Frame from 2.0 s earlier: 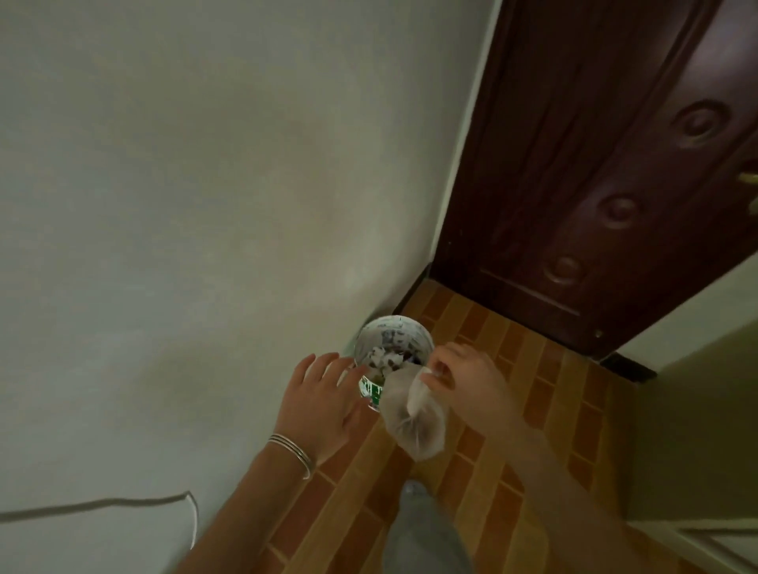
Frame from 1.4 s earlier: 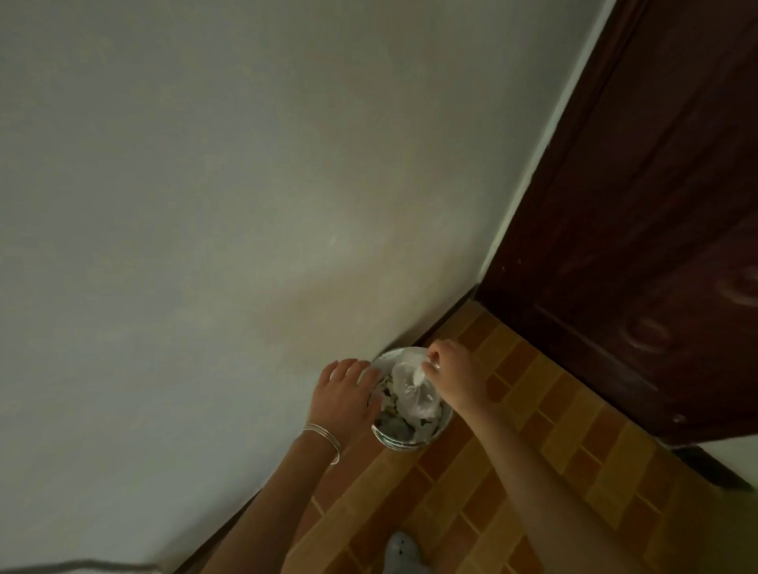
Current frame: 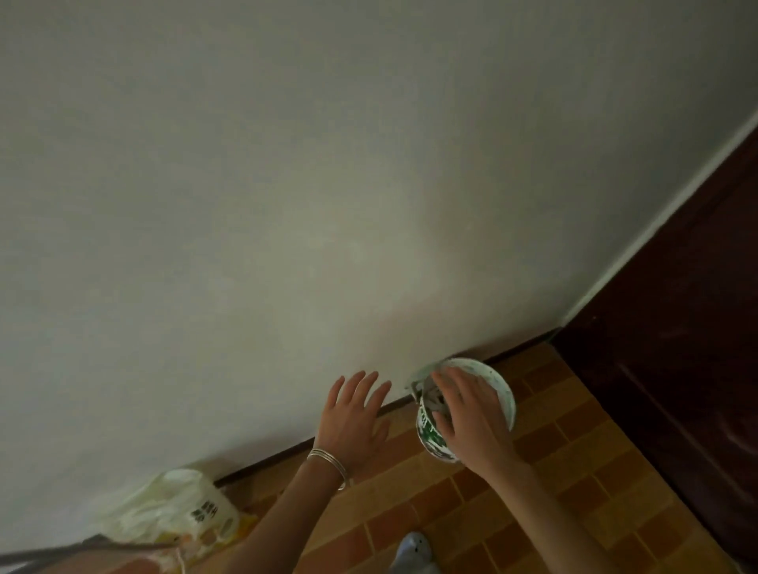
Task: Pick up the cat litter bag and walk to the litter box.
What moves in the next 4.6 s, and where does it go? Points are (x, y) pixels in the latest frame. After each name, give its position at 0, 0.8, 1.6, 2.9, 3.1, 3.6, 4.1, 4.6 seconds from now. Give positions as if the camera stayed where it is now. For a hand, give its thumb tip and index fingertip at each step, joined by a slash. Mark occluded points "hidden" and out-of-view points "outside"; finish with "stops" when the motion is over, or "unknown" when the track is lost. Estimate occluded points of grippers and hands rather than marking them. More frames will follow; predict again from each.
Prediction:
yellow and white cat litter bag: (184, 516) (184, 516) (184, 516) (184, 516) (168, 522) (136, 535) outside outside
left hand: (390, 413)/(388, 374) outside outside (108, 531)/(89, 501) (127, 521)/(119, 496) (78, 554)/(80, 549) outside outside
right hand: (432, 406)/(434, 366) (185, 562)/(170, 510) (88, 489)/(68, 455) (164, 505)/(172, 465) (175, 504)/(183, 470) (137, 515)/(145, 512) outside outside

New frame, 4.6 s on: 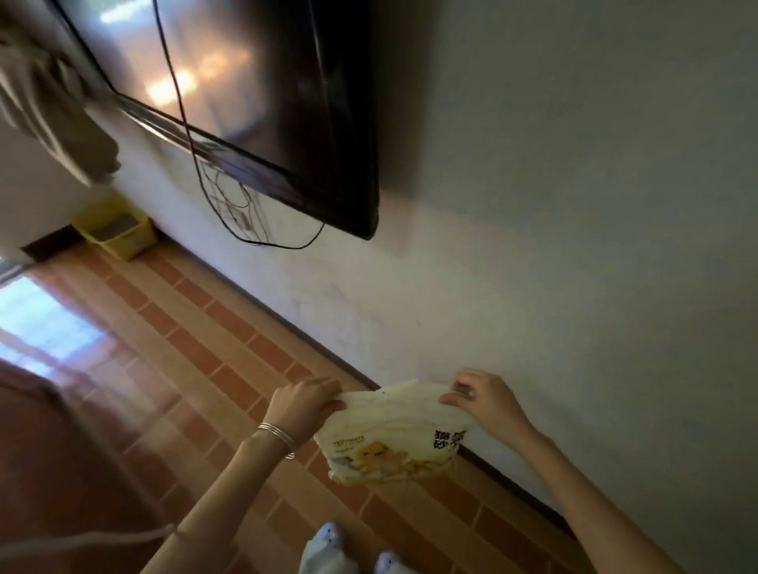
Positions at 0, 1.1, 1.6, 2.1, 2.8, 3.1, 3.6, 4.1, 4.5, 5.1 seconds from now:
yellow and white cat litter bag: (391, 436) (54, 377) (18, 309) outside outside outside outside outside outside outside
left hand: (345, 398)/(336, 394) outside outside outside outside outside outside outside outside outside
right hand: (436, 397)/(456, 401) (110, 336)/(114, 328) (50, 263)/(58, 260) (1, 218)/(7, 214) outside outside outside outside outside outside

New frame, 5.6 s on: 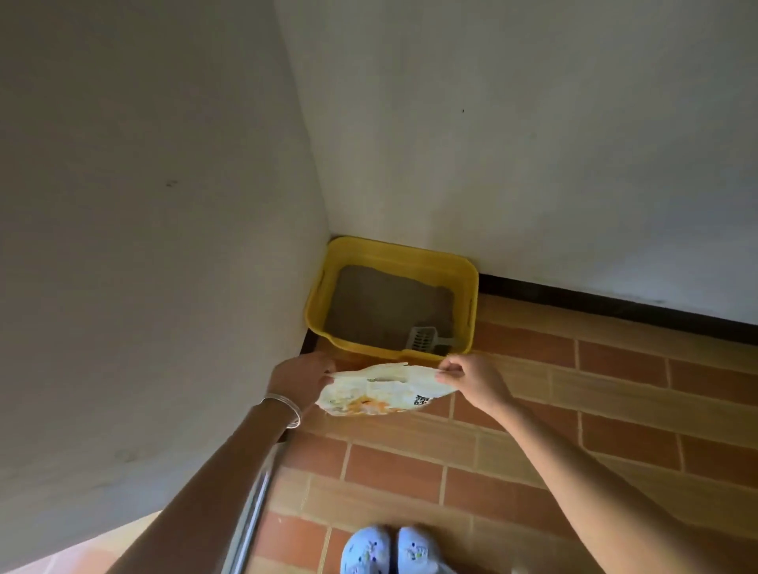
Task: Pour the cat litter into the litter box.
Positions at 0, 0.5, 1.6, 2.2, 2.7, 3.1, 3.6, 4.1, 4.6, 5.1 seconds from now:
yellow and white cat litter bag: (381, 391) (375, 368) (380, 338) (386, 345) (369, 351) (373, 374) (376, 381) (374, 369) (376, 366) (381, 372)
left hand: (332, 368)/(334, 368) (325, 322)/(315, 304) (353, 389)/(347, 372) (351, 413)/(346, 385) (354, 410)/(348, 402) (344, 447)/(332, 398) (337, 422)/(327, 388) (333, 378)/(326, 356) (335, 375)/(329, 353) (335, 374)/(333, 352)
right hand: (435, 376)/(436, 376) (425, 374)/(452, 325) (393, 396)/(401, 377) (396, 422)/(406, 389) (397, 407)/(404, 382) (405, 411)/(420, 377) (406, 433)/(425, 372) (407, 389)/(407, 364) (406, 383)/(406, 359) (415, 383)/(409, 372)

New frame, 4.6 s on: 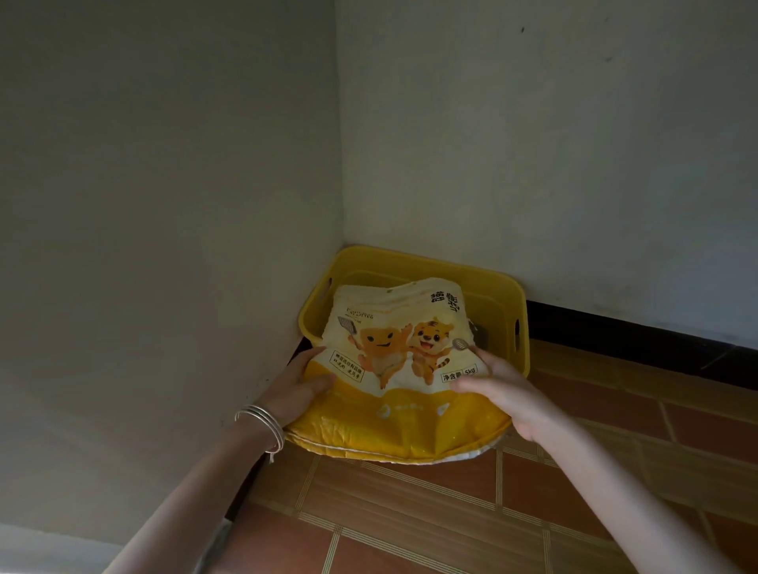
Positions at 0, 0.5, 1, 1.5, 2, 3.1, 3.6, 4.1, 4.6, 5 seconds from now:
yellow and white cat litter bag: (398, 362) (407, 364) (410, 359) (408, 384) (404, 411) (403, 405) (404, 392) (408, 376) (410, 357) (407, 358)
left hand: (334, 371)/(329, 344) (335, 362)/(335, 335) (332, 365)/(336, 328) (334, 372)/(338, 335) (334, 457)/(328, 414) (343, 385)/(344, 373) (350, 383)/(348, 374) (370, 340)/(362, 328) (367, 309)/(364, 297) (358, 290)/(351, 278)
right hand: (445, 388)/(443, 356) (462, 382)/(453, 361) (470, 398)/(464, 347) (468, 415)/(457, 373) (454, 491)/(468, 427) (455, 386)/(472, 361) (462, 400)/(478, 370) (449, 351)/(459, 328) (467, 325)/(474, 306) (466, 314)/(486, 276)

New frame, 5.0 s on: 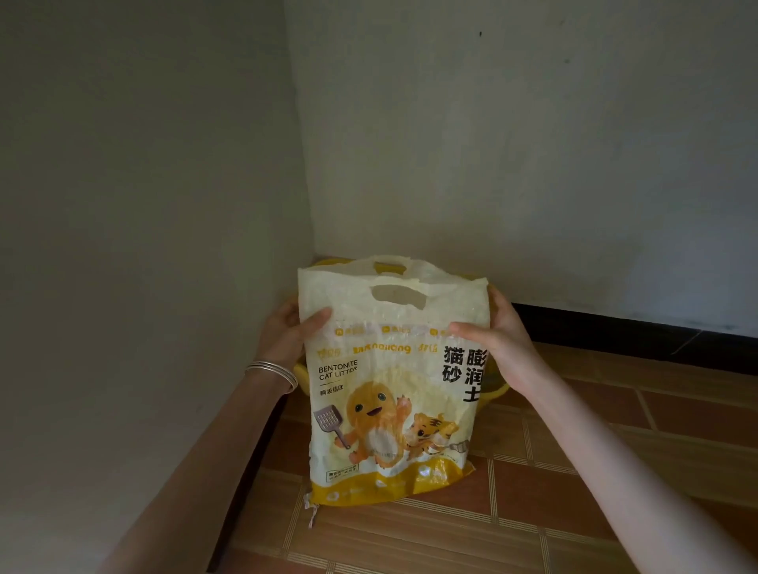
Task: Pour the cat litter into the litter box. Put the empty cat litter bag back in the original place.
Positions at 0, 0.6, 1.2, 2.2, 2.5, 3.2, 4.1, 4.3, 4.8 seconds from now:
left hand: (332, 313)/(324, 300) (316, 307)/(307, 292) (337, 292)/(332, 285) unknown
right hand: (447, 330)/(464, 288) (477, 315)/(478, 300) (444, 301)/(443, 295) unknown

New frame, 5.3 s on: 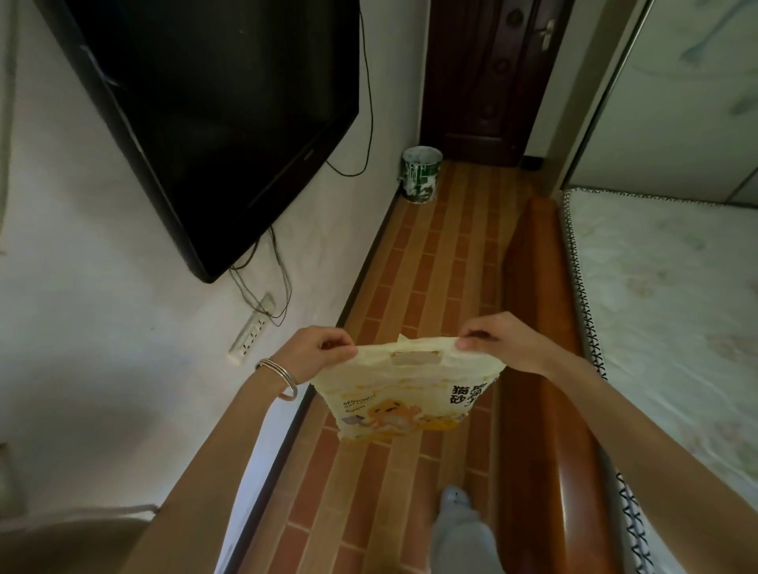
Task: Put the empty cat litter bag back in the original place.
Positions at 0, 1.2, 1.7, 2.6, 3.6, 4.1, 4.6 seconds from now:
yellow and white cat litter bag: (405, 388) (492, 197) (486, 158) (475, 128) (417, 158) (402, 198) (391, 222)
left hand: (357, 348)/(357, 357) (461, 170)/(461, 172) (457, 138)/(458, 138) (450, 124)/(451, 124) (404, 162)/(404, 162) (392, 204)/(393, 205) (381, 228)/(381, 230)
right hand: (454, 344)/(462, 348) (520, 166)/(525, 167) (508, 129)/(511, 127) (481, 111)/(481, 111) (419, 148)/(418, 149) (401, 186)/(401, 187) (389, 210)/(389, 212)

